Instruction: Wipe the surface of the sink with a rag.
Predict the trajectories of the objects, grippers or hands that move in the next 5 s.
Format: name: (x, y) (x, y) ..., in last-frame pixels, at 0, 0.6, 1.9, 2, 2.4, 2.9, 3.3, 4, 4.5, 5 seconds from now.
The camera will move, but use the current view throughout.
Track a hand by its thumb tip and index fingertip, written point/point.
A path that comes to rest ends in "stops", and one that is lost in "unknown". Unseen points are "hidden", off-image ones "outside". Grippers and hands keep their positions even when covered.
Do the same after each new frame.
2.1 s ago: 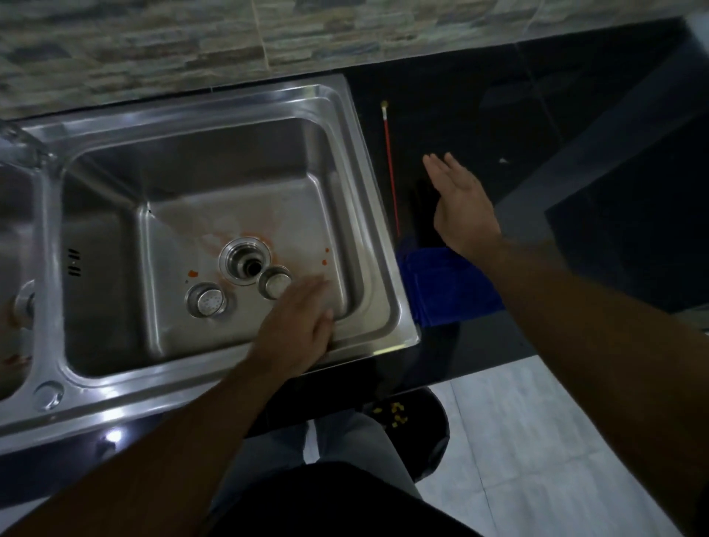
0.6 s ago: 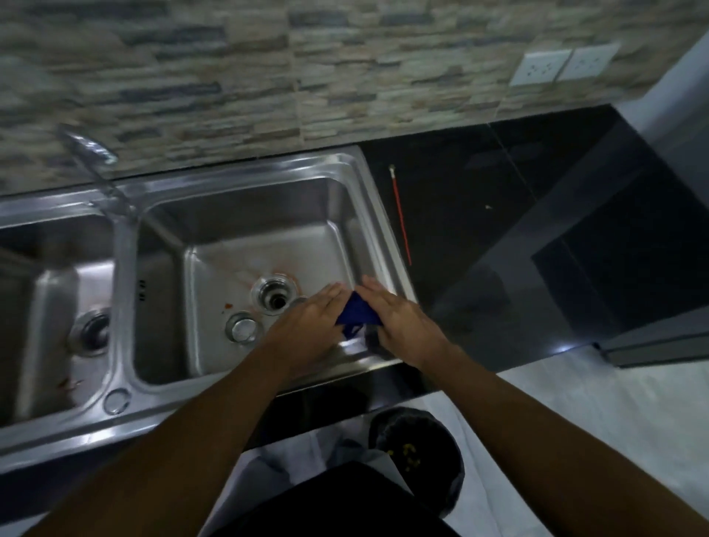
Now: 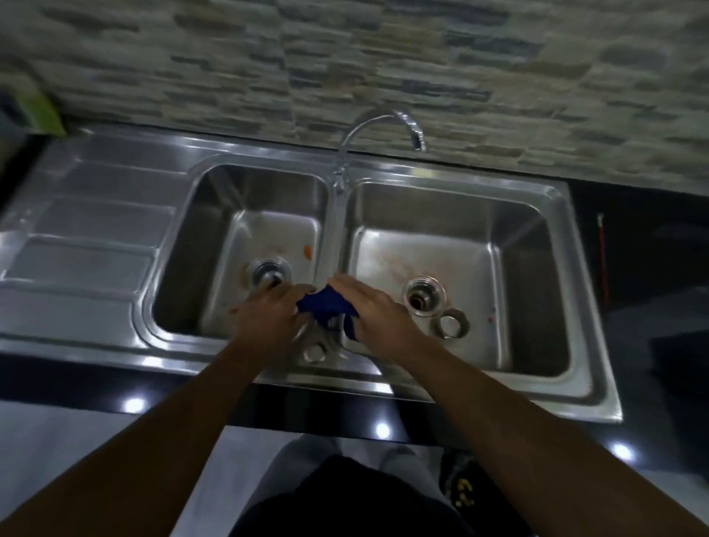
blue rag: (327, 306) (315, 281) (322, 251) (324, 240) (331, 212) (276, 172) (251, 173) (200, 172) (155, 230) (151, 237)
left hand: (310, 308)/(308, 290) (205, 317)/(208, 310) (201, 296)/(201, 279) (193, 271)/(190, 250) (179, 246)/(177, 227) (176, 246)/(176, 226) (172, 246)/(175, 225) (109, 285)/(105, 262) (88, 289)/(81, 267) (84, 291)/(79, 266)
right hand: (359, 317)/(336, 279) (306, 299)/(303, 264) (310, 271)/(310, 236) (314, 259)/(310, 228) (322, 225)/(306, 191) (263, 178)/(264, 150) (253, 186)/(236, 163) (191, 175)/(187, 152) (140, 240)/(139, 209) (130, 248)/(134, 223)

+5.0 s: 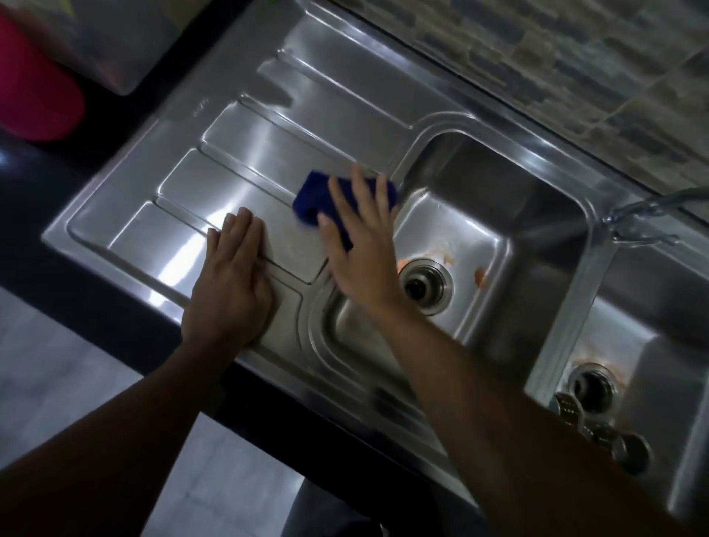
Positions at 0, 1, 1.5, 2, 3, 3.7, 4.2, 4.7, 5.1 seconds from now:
blue rag: (341, 202) (404, 414) (422, 428) (431, 337) (434, 215) (425, 216) (401, 252) (469, 283) (465, 265)
left hand: (259, 262)/(256, 216) (319, 345)/(307, 294) (314, 338)/(308, 294) (362, 225)/(367, 190) (371, 200)/(375, 167) stops
right hand: (326, 218)/(337, 181) (400, 440)/(385, 391) (433, 442)/(413, 404) (441, 311)/(430, 322) (406, 221)/(416, 198) (403, 220)/(420, 198) (381, 262)/(397, 232) (439, 292)/(475, 283) (442, 269)/(476, 256)

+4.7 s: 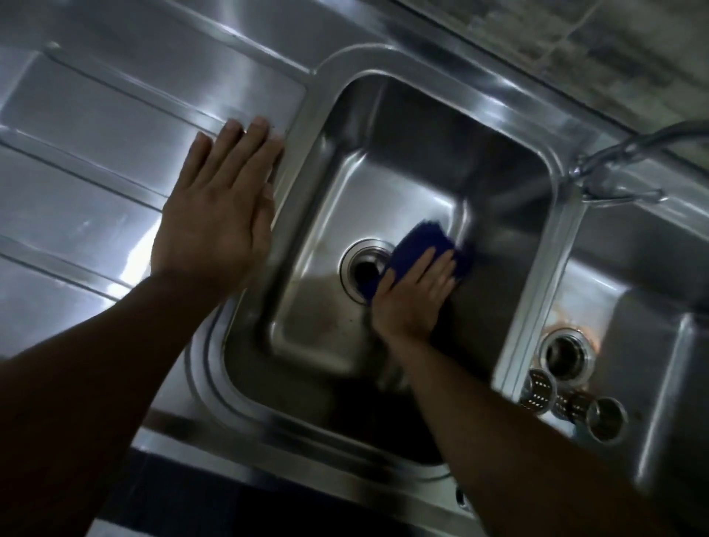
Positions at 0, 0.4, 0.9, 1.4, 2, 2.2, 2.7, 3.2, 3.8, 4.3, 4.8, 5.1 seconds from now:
blue rag: (423, 260) (417, 241) (323, 259) (408, 328) (431, 255) (397, 330) (396, 206) (386, 352) (527, 398) (569, 335) (592, 238) (630, 184)
left hand: (264, 187)/(270, 134) (267, 186)/(271, 133) (267, 185)/(270, 132) (265, 187)/(272, 134) (266, 184)/(270, 132) (265, 185)/(270, 132) (266, 186)/(271, 136) (270, 269)/(280, 212) (403, 446)/(412, 389) (408, 451)/(409, 402) (423, 414)/(432, 352) (557, 341)/(559, 285)
right hand: (390, 276)/(431, 259) (391, 249)/(429, 227) (302, 293)/(304, 258) (398, 342)/(406, 314) (402, 286)/(431, 250) (374, 362)/(396, 318) (392, 237)/(382, 197) (397, 376)/(369, 331) (485, 445)/(500, 386) (524, 364)/(561, 316) (585, 251)/(597, 213) (596, 232)/(623, 177)

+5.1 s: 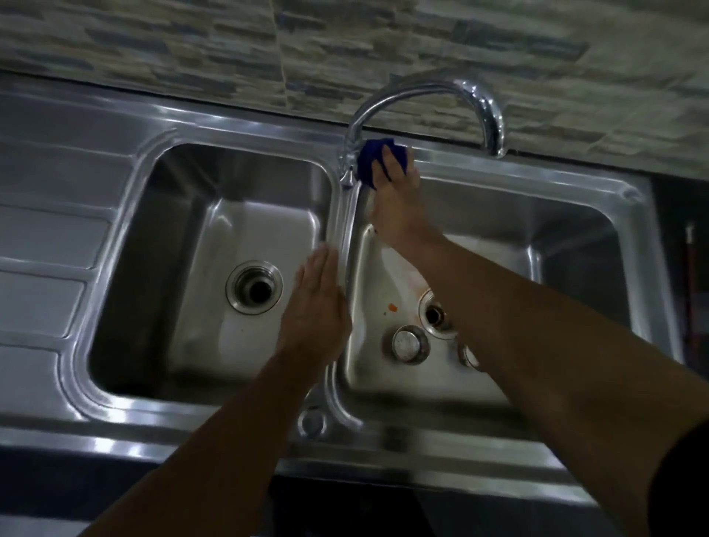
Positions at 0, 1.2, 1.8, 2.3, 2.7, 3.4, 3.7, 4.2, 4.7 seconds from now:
blue rag: (382, 164) (567, 189) (633, 254) (653, 324) (663, 390) (385, 389) (410, 405) (349, 398) (377, 314)
left hand: (339, 284)/(331, 245) (384, 304)/(379, 268) (428, 413)/(415, 393) (427, 411)/(411, 392) (427, 414)/(415, 395) (288, 425)/(278, 384) (285, 426)/(284, 386) (290, 409)/(285, 371) (352, 276)/(337, 236)
right hand: (378, 203)/(378, 161) (554, 230)/(571, 188) (611, 280)/(632, 250) (632, 357)/(647, 322) (635, 419)/(655, 381) (364, 430)/(372, 406) (400, 438)/(405, 425) (350, 412)/(350, 379) (381, 313)/(374, 291)

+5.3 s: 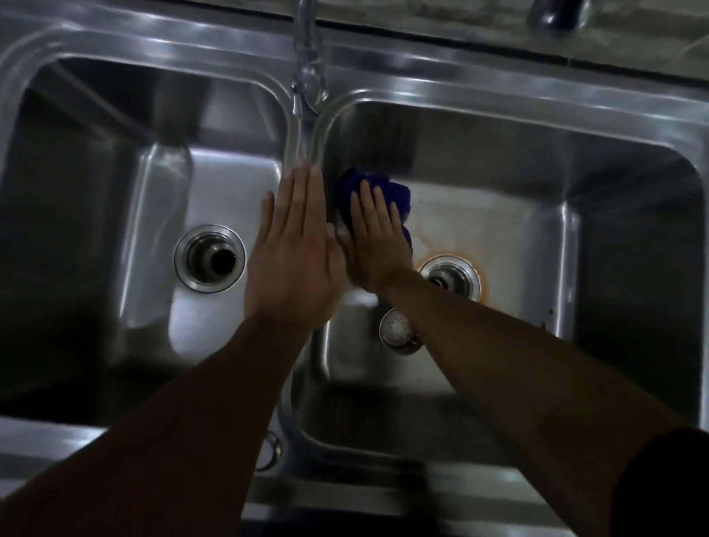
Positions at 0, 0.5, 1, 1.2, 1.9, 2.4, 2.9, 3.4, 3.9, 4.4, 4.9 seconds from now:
blue rag: (374, 205) (546, 225) (379, 205) (491, 222) (368, 206) (549, 230) (554, 234) (540, 304) (491, 314) (518, 278) (509, 363)
metal drain strainer cup: (486, 338) (486, 338) (486, 338) (486, 338) (486, 338) (486, 338) (486, 338) (497, 345) (463, 392) (460, 381) (461, 386)
left hand: (327, 225)/(309, 169) (323, 227)/(310, 171) (329, 225)/(311, 171) (333, 228)/(310, 170) (336, 226)/(314, 173) (342, 231)/(313, 173) (479, 342)/(485, 288) (505, 374)/(505, 308) (487, 423)/(456, 345) (477, 410)/(451, 343) (478, 412)/(451, 345)
right hand: (343, 235)/(359, 198) (514, 232)/(536, 210) (371, 237)/(368, 201) (472, 241)/(480, 209) (349, 251)/(349, 200) (521, 244)/(537, 212) (527, 251)/(541, 216) (512, 327)/(527, 286) (481, 354)/(471, 309) (507, 319)/(496, 269) (534, 394)/(486, 373)

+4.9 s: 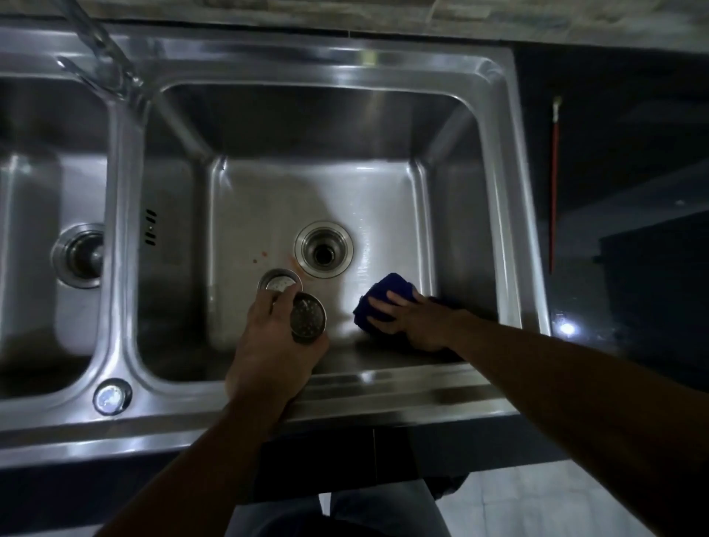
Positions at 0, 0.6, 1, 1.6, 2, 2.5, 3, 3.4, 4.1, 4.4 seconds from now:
blue rag: (387, 306) (397, 205) (372, 311) (384, 279) (406, 281) (397, 297) (388, 305) (325, 302) (289, 288) (316, 252)
metal drain strainer cup: (306, 317) (311, 317) (307, 302) (360, 252) (376, 186) (382, 187) (374, 188) stops
metal drain strainer cup: (280, 285) (280, 285) (280, 285) hidden hidden hidden (285, 287) (284, 271) (271, 242) (256, 191)
left hand: (325, 338)/(296, 285) (329, 337)/(302, 284) (323, 314)/(305, 284) (364, 254)/(363, 247) (395, 206)/(380, 181) (399, 202)/(378, 156) (301, 312)/(279, 266) (290, 275)/(283, 257) (271, 243)/(273, 237) (277, 205)/(254, 175)
right hand: (410, 328)/(369, 319) (382, 241)/(383, 196) (376, 319)/(356, 279) (377, 286)/(372, 240) (402, 286)/(411, 246) (393, 302)/(401, 262) (385, 306)/(385, 270) (326, 308)/(318, 263) (288, 296)/(271, 258) (321, 264)/(304, 221)

